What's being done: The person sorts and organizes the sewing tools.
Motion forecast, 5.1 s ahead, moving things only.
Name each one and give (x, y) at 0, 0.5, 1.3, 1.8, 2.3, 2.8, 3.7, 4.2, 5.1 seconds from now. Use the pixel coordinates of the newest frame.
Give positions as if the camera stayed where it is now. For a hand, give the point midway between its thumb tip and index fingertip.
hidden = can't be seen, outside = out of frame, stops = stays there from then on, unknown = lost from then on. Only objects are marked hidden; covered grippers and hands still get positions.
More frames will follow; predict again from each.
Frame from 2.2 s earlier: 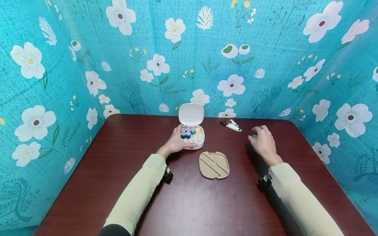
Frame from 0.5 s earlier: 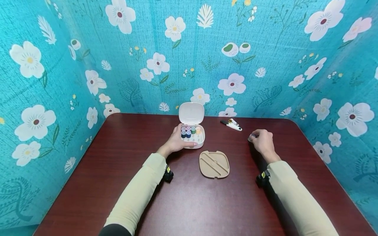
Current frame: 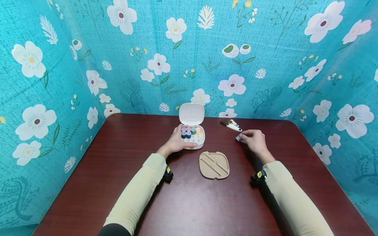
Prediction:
gray thread spool: (239, 138) (229, 133) (211, 130) (205, 131) (201, 131) (197, 132) (194, 134) stops
right hand: (244, 135) (234, 130) (216, 127) (210, 128) (205, 128) (199, 129) (196, 134) (195, 134) (199, 134)

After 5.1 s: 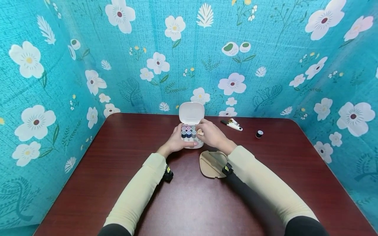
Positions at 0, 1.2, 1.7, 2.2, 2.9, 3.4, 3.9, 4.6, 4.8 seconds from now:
black thread spool: (259, 134) (259, 134) (259, 134) hidden hidden (258, 135) (256, 136) (247, 133) (245, 133)
right hand: (199, 133) (230, 131) (242, 131) (250, 131) (261, 128) (263, 130) (261, 132) (253, 130) (251, 129)

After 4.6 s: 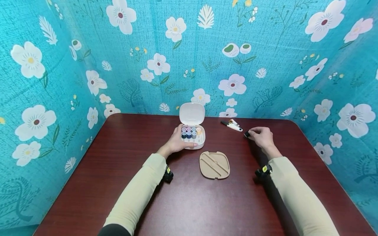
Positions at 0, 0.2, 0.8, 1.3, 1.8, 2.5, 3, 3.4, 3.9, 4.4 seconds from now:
black thread spool: (247, 134) (245, 134) (240, 131) (234, 130) (229, 129) (223, 130) (218, 130) (214, 131) (210, 134) (207, 133)
right hand: (253, 131) (251, 130) (246, 128) (240, 126) (235, 126) (228, 127) (223, 127) (219, 128) (214, 130) (211, 130)

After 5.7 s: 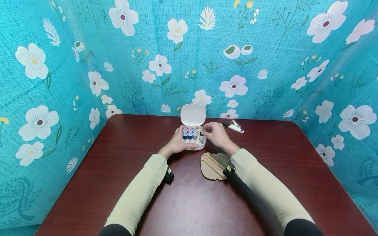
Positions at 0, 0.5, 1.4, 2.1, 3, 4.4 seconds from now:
right hand: (205, 130) (203, 132) (202, 134) (204, 134) (211, 151) (215, 164)

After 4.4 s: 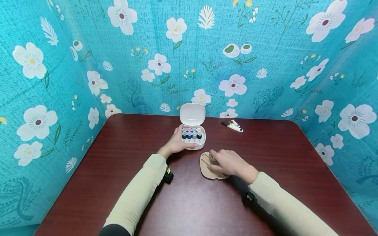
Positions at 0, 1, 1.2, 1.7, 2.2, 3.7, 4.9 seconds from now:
tan divider tray: (215, 166) (215, 163) (216, 161) (217, 154) (215, 146) (208, 135) (204, 134)
right hand: (214, 164) (215, 161) (216, 159) (218, 151) (216, 144) (209, 133) (204, 131)

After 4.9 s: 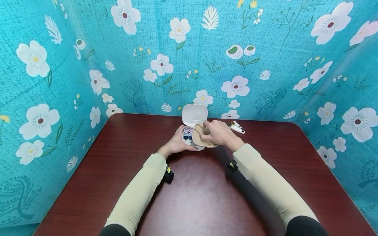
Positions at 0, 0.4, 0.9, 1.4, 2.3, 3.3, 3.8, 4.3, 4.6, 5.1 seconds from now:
tan divider tray: (206, 135) (204, 134) (200, 133) (197, 133) (194, 133) stops
right hand: (206, 132) (205, 132) (203, 131) (199, 132) (195, 132) (194, 133) stops

